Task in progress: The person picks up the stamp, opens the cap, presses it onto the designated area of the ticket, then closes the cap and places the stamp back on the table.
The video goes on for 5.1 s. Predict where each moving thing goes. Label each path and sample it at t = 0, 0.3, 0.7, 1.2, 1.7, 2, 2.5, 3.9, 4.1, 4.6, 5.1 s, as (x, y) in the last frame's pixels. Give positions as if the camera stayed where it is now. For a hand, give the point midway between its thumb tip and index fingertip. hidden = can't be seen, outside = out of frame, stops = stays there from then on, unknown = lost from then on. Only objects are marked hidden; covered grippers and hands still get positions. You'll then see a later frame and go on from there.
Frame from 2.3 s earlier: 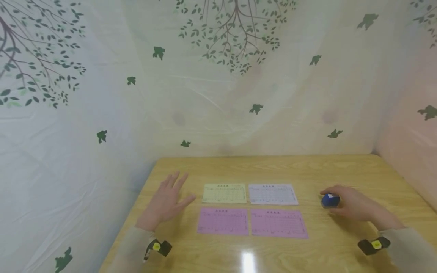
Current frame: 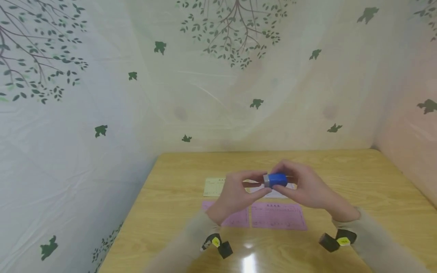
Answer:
blue stamp: (277, 180) (277, 181) (277, 183) (279, 184) (280, 184) (281, 185) (296, 175) (319, 160) (319, 160) (319, 163) (323, 164)
grey stamp cap: (266, 180) (266, 182) (266, 183) (268, 184) (269, 184) (269, 185) (264, 186) (300, 204) (309, 209) (329, 223) (328, 228)
left hand: (270, 182) (270, 184) (270, 185) (272, 188) (272, 188) (273, 190) (267, 189) (304, 206) (312, 211) (335, 226) (336, 231)
right hand: (272, 183) (272, 184) (273, 186) (275, 188) (276, 188) (277, 190) (292, 177) (316, 161) (317, 161) (317, 164) (321, 166)

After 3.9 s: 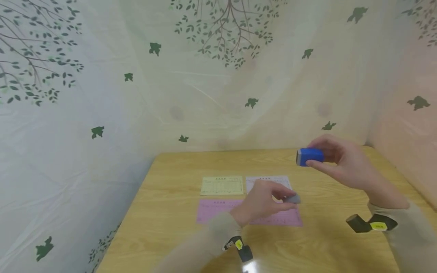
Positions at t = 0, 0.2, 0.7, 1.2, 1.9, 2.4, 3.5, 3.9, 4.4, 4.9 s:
blue stamp: (310, 156) (310, 156) (310, 159) (314, 160) (313, 163) (316, 164) (329, 169) (331, 169) (335, 170) (324, 163)
grey stamp cap: (293, 199) (302, 204) (321, 217) (321, 222) (319, 221) (320, 222) (316, 218) stops
left hand: (297, 201) (305, 206) (327, 220) (329, 226) (324, 224) (324, 225) (298, 206) (292, 203) (278, 193) (229, 181)
right hand: (308, 157) (308, 158) (308, 160) (312, 162) (311, 164) (313, 165) (328, 169) (330, 170) (334, 171) (322, 165)

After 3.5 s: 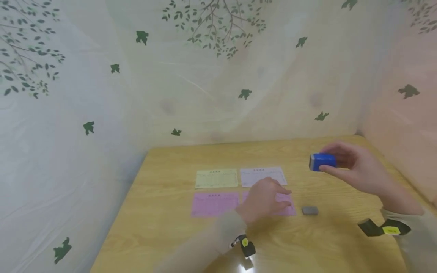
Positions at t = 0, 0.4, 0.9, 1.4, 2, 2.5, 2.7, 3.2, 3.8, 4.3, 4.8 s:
blue stamp: (322, 162) (325, 161) (329, 163) (318, 156) (303, 152) (282, 150) (272, 152) (260, 157) (254, 161) (248, 163) (242, 166)
left hand: (291, 199) (286, 195) (271, 186) (222, 175) (216, 175) (213, 176) (212, 176) (213, 174) (214, 175) stops
right hand: (321, 162) (323, 162) (327, 163) (315, 157) (302, 153) (280, 152) (270, 154) (259, 159) (253, 163) (248, 165) (241, 168)

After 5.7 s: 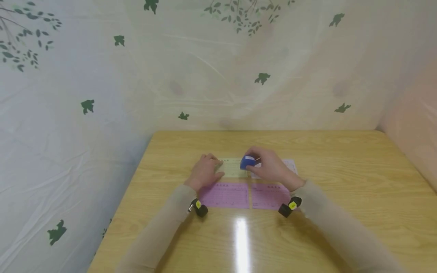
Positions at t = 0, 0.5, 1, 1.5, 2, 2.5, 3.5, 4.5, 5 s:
blue stamp: (248, 162) (243, 165) (242, 170) stops
right hand: (245, 164) (241, 166) (240, 172) stops

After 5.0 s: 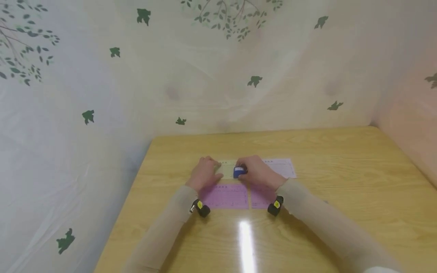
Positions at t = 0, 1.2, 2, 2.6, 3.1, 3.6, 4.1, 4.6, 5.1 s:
blue stamp: (240, 172) (263, 143) (283, 139) (289, 139) (291, 141) (295, 146) (293, 158) (291, 164) (290, 168)
left hand: (223, 169) (223, 169) (255, 166) (265, 168) (265, 171) stops
right hand: (237, 175) (262, 145) (281, 141) (287, 142) (289, 143) (293, 147) (291, 160) (290, 166) (288, 170)

